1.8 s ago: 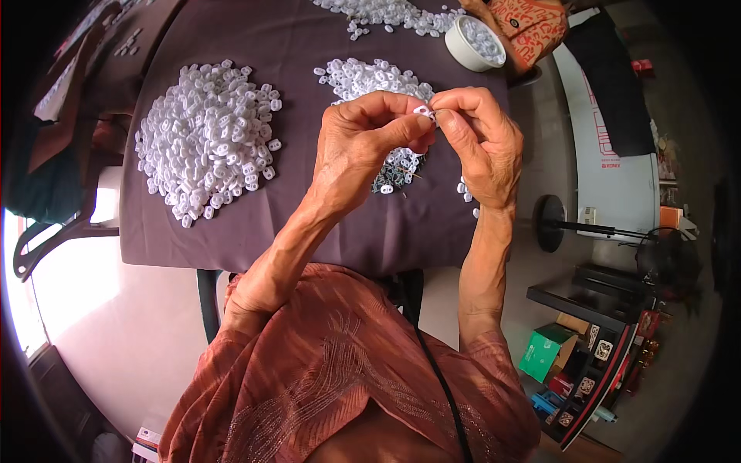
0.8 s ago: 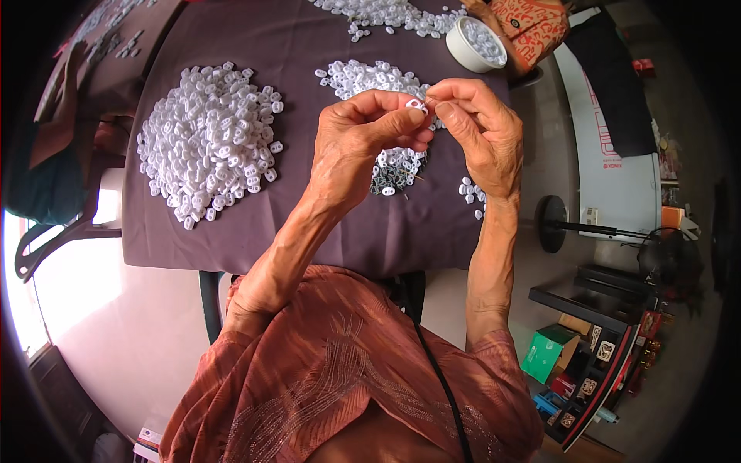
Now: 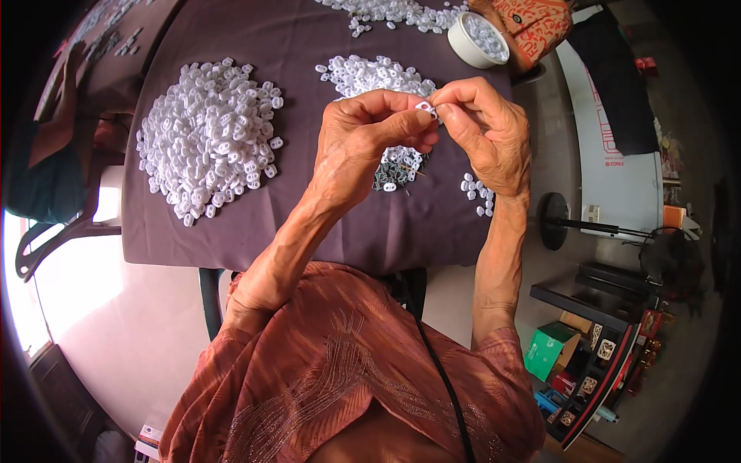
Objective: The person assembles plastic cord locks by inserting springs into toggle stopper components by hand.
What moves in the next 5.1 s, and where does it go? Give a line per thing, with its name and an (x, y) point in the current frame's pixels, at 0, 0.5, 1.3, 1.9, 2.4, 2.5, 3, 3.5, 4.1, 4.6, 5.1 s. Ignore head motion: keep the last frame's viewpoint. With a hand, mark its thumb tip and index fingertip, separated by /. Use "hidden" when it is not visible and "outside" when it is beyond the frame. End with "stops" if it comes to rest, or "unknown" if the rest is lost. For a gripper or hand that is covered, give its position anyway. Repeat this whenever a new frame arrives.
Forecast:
white plastic cord lock plunger: (425, 108) (413, 101) (417, 103) (419, 105) (419, 104) (419, 104) (419, 105) (410, 97) hidden hidden (398, 87)
small metal spring: (434, 109) (421, 98) (426, 99) (428, 102) (429, 102) (428, 103) (427, 104) (417, 91) hidden hidden (410, 92)
white oval cord lock housing: (389, 186) (389, 186) (389, 186) (389, 186) (389, 186) (389, 186) (389, 186) (389, 186) (389, 186) (388, 190) (438, 74)
left hand: (425, 112)/(428, 112) (410, 104)/(415, 103) (412, 105)/(418, 104) (418, 109)/(420, 107) (419, 109)/(421, 108) (420, 110)/(421, 109) (422, 109)/(422, 112) (407, 101)/(414, 100) (376, 77)/(388, 77) (380, 76)/(388, 80) (395, 87)/(398, 90)
right hand: (442, 108)/(437, 101) (430, 97)/(429, 92) (436, 99)/(432, 93) (437, 100)/(432, 94) (438, 99)/(435, 95) (438, 100)/(435, 96) (436, 102)/(433, 98) (432, 92)/(428, 83) (418, 165)/(415, 162) (393, 192)/(396, 186) (441, 85)/(436, 67)

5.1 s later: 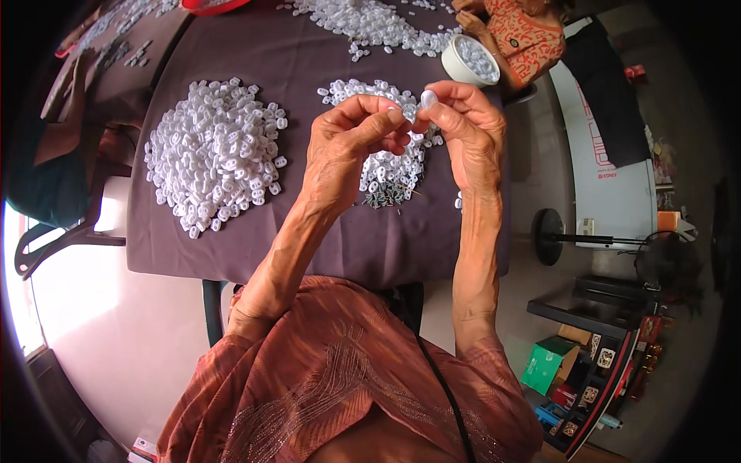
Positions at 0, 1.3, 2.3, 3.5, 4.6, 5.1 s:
white plastic cord lock plunger: (396, 110) (396, 112) (399, 110) (400, 114) (402, 129) (404, 132)
white oval cord lock housing: (428, 100) (386, 105) (392, 108) (400, 119) (403, 132) (405, 134)
left hand: (393, 110)/(396, 113) (401, 112)/(402, 118) (400, 117)/(401, 114) (388, 111)/(399, 119) (396, 119)/(403, 129) (400, 123)/(406, 131)
right hand: (434, 108)/(430, 91) (423, 106)/(415, 89) (419, 110)/(412, 95) (404, 129)/(406, 102) (403, 140)/(411, 120) (406, 144)/(412, 123)

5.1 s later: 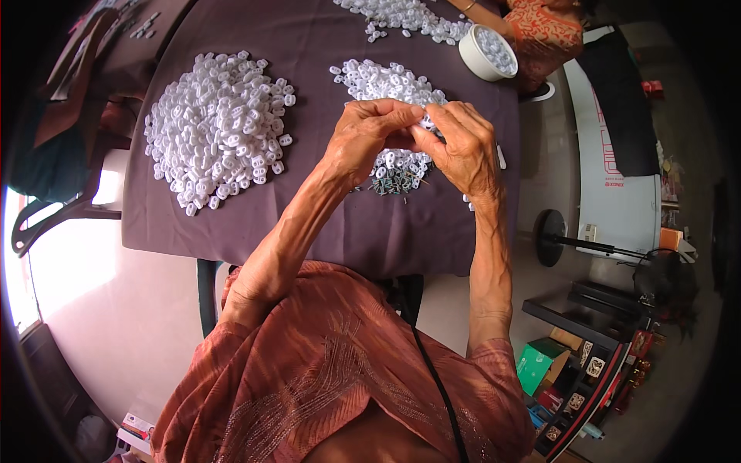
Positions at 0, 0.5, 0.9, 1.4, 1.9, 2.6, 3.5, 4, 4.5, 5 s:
white oval cord lock housing: hidden hidden hidden hidden hidden hidden (351, 152) (349, 150) (379, 157) (388, 138)
right hand: (419, 131)/(429, 110) (421, 133)/(431, 116) (418, 135)/(430, 117) (421, 133)/(434, 124) (427, 136)/(441, 132) (427, 136)/(435, 110) (380, 163)/(379, 157) (370, 169)/(373, 163) (391, 156)/(389, 156) (398, 142)/(398, 138)

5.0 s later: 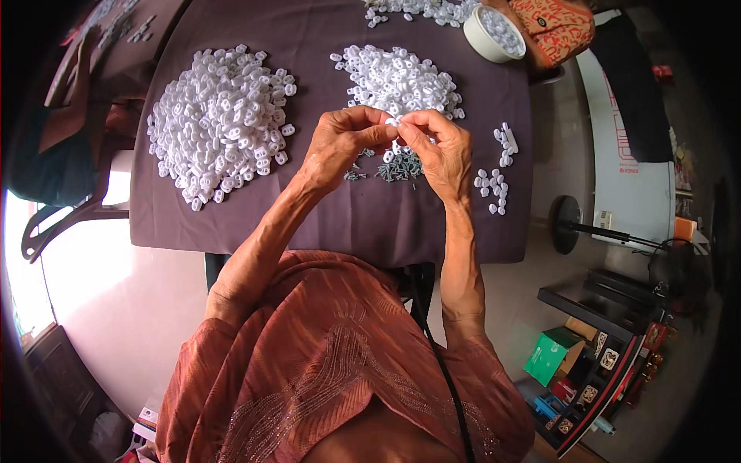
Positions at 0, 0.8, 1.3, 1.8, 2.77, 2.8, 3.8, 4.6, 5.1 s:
white oval cord lock housing: (390, 123) (373, 82) (373, 32) (367, 40) (424, 85) (425, 86) hidden (355, 138) hidden
white plastic cord lock plunger: hidden (406, 184) hidden hidden (409, 185) (409, 185) (409, 185) (419, 140) (425, 114)
small metal spring: hidden hidden hidden hidden (440, 91) (440, 89) hidden hidden (447, 123)
left hand: (393, 128)/(391, 128) (371, 83)/(375, 84) (360, 32)/(372, 31) (358, 40)/(368, 39) (420, 84)/(425, 83) (420, 84)/(426, 82) (400, 146)/(399, 139) (411, 183)/(414, 175) (420, 119)/(424, 121)
right hand: (401, 126)/(402, 122) (407, 171)/(409, 168) (382, 160)/(381, 158) (383, 167)/(387, 168) (452, 97)/(450, 86) (453, 95)/(450, 85) (431, 142)/(427, 130) (455, 141)/(453, 136) (458, 128)/(456, 123)

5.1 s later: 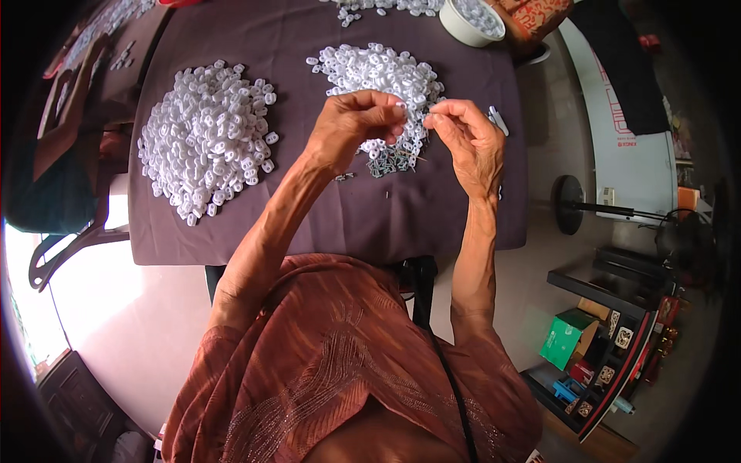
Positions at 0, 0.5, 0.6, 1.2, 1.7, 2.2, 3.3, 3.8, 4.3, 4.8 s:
white plastic cord lock plunger: (401, 106) (390, 62) (384, 62) (384, 67) (384, 69) (384, 70) (374, 58) (367, 61) (362, 63) hidden
small metal spring: (425, 113) (413, 66) (409, 65) (405, 70) (405, 71) (403, 73) (397, 71) (387, 70) (361, 55) (331, 40)
left hand: (398, 113)/(402, 114) (392, 71)/(400, 66) (389, 70)/(397, 66) (388, 75)/(395, 70) (388, 80)/(393, 73) (390, 80)/(396, 76) (369, 64)/(375, 55) (371, 67)/(373, 62) (364, 66)/(370, 67) (318, 48)/(327, 49)
right hand: (436, 116)/(435, 112) (425, 67)/(422, 59) (423, 64)/(418, 57) (418, 73)/(419, 64) (417, 74)/(420, 63) (416, 74)/(419, 67) (406, 77)/(406, 69) (393, 75)/(393, 71) (399, 76)/(395, 73) (357, 132)/(355, 126)

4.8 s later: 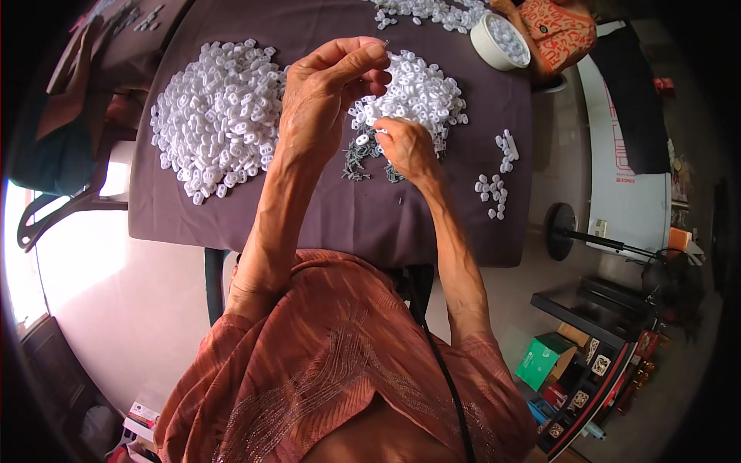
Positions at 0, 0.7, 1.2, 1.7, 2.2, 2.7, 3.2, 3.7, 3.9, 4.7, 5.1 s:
white oval cord lock housing: (362, 139) (446, 89) (460, 75) (450, 68) (449, 69) (452, 68) (448, 70) (445, 76) (446, 77) (439, 85) (439, 90)
small metal spring: (386, 43) (420, 65) (445, 84) (438, 78) (438, 78) (439, 77) (439, 78) hidden hidden hidden hidden
left hand: (373, 48)/(378, 50) (405, 70)/(408, 75) (436, 83)/(440, 86) (431, 79)/(436, 81) (432, 81)/(435, 83) (431, 79)/(435, 82) (431, 79)/(436, 83) (435, 84)/(438, 82) (437, 87)/(437, 79) (430, 88)/(431, 90) (419, 79)/(426, 90)
right hand: (377, 135)/(376, 128) (449, 94)/(443, 78) (471, 77)/(458, 58) (463, 73)/(453, 51) (459, 77)/(452, 53) (463, 75)/(454, 54) (461, 75)/(453, 56) (454, 81)/(448, 62) (455, 85)/(449, 66) (443, 91)/(439, 72) (430, 103)/(440, 75)

